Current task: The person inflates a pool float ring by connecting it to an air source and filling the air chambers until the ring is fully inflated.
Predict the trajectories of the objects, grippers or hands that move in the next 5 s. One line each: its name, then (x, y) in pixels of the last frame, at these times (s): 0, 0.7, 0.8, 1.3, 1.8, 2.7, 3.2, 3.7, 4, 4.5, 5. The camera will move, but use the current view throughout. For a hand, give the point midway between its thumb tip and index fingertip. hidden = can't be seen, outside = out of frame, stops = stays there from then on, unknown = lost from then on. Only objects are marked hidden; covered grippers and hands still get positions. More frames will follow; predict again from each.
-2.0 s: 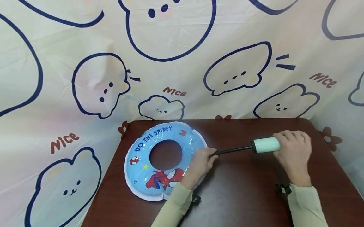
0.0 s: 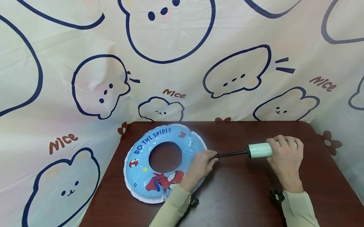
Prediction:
mint green hand air pump: (260, 151) (236, 155) (238, 155) (252, 152) (264, 151) (249, 153) (266, 150) (245, 154) (240, 156) (238, 156) (253, 153)
right hand: (267, 145) (240, 150) (242, 150) (258, 146) (269, 146) (255, 148) (272, 146) (249, 150) (243, 153) (241, 152) (260, 147)

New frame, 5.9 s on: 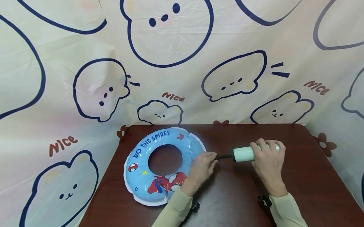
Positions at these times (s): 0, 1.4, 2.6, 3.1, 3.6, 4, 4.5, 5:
mint green hand air pump: (246, 154) (263, 152) (236, 159) (249, 153) (260, 152) (254, 154) (239, 158) (245, 154)
right hand: (250, 149) (268, 146) (240, 154) (254, 148) (265, 146) (258, 147) (242, 154) (250, 150)

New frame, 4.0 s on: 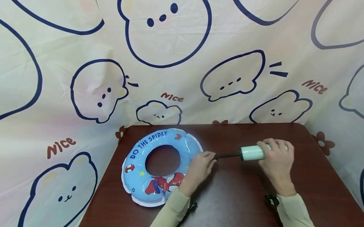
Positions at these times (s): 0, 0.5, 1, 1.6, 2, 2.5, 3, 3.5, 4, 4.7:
mint green hand air pump: (253, 153) (238, 158) (243, 154) (263, 153) (243, 155) (233, 158) (245, 153) (259, 152) (255, 154) (233, 157)
right hand: (257, 147) (241, 154) (248, 150) (267, 149) (246, 151) (235, 154) (251, 149) (266, 148) (261, 150) (236, 153)

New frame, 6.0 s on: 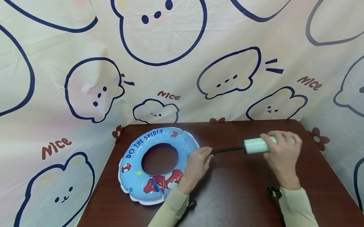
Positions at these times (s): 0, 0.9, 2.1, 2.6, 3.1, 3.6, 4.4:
mint green hand air pump: (257, 146) (233, 153) (256, 147) (236, 152) (236, 151) (245, 148) (238, 149)
right hand: (260, 139) (236, 147) (260, 142) (239, 148) (241, 147) (250, 144) (243, 144)

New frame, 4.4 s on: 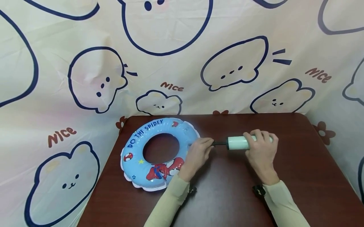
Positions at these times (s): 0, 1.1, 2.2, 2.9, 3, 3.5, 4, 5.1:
mint green hand air pump: (241, 143) (250, 139) (233, 145) (245, 140) (248, 140) (255, 139) (239, 143) (246, 139)
right hand: (246, 138) (256, 133) (237, 142) (251, 136) (255, 136) (260, 134) (243, 139) (252, 134)

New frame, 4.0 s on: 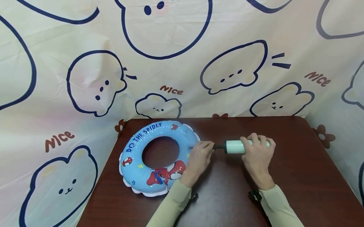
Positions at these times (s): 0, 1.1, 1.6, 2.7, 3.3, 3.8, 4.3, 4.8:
mint green hand air pump: (239, 147) (246, 142) (252, 140) (227, 139) (236, 136) (246, 132) (229, 135) (229, 135)
left hand: (211, 147) (210, 145) (210, 143) (210, 141) (209, 142) (211, 143) (211, 140) (209, 140)
right hand: (243, 143) (252, 137) (259, 132) (230, 134) (241, 131) (250, 123) (232, 127) (232, 127)

